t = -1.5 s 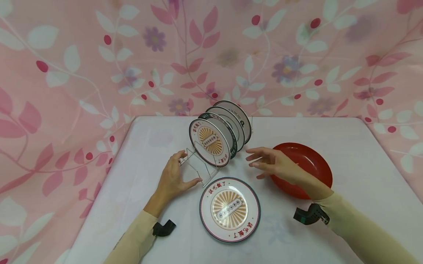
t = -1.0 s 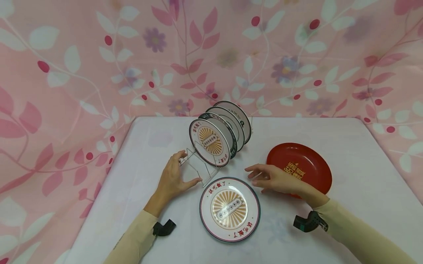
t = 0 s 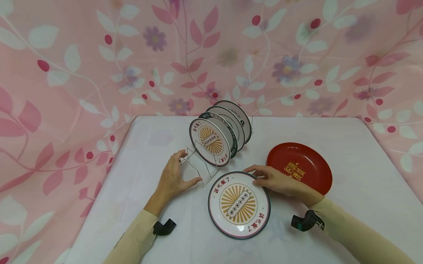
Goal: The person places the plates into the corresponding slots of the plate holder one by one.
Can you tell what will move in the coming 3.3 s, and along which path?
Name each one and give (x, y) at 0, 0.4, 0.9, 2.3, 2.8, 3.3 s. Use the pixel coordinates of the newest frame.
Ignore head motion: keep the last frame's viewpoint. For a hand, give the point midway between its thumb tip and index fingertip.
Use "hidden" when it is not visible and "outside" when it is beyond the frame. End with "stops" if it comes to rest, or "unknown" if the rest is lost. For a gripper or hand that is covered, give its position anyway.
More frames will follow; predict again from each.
white plate with orange sunburst: (239, 205) (239, 205) (239, 205) (272, 152) (280, 106) (282, 106)
right hand: (246, 179) (247, 178) (247, 179) (291, 131) (305, 89) (305, 87)

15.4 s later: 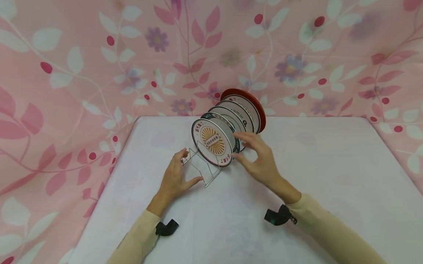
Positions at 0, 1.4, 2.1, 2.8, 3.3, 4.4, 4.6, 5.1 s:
white plate with orange sunburst: (245, 111) (243, 110) (244, 110) (240, 109) (236, 108) (229, 107) stops
red plate with gold lettering: (250, 100) (249, 100) (250, 99) (246, 98) (241, 96) (228, 98) stops
wire plate rack with plates: (210, 162) (209, 162) (211, 162) (211, 163) (215, 163) (229, 167) (230, 168) (233, 169)

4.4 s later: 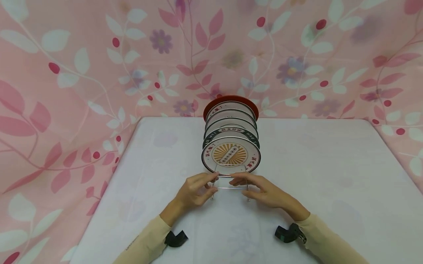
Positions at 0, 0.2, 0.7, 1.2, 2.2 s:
left hand: (216, 184) (218, 185) (220, 189) stops
right hand: (235, 185) (238, 186) (242, 186) stops

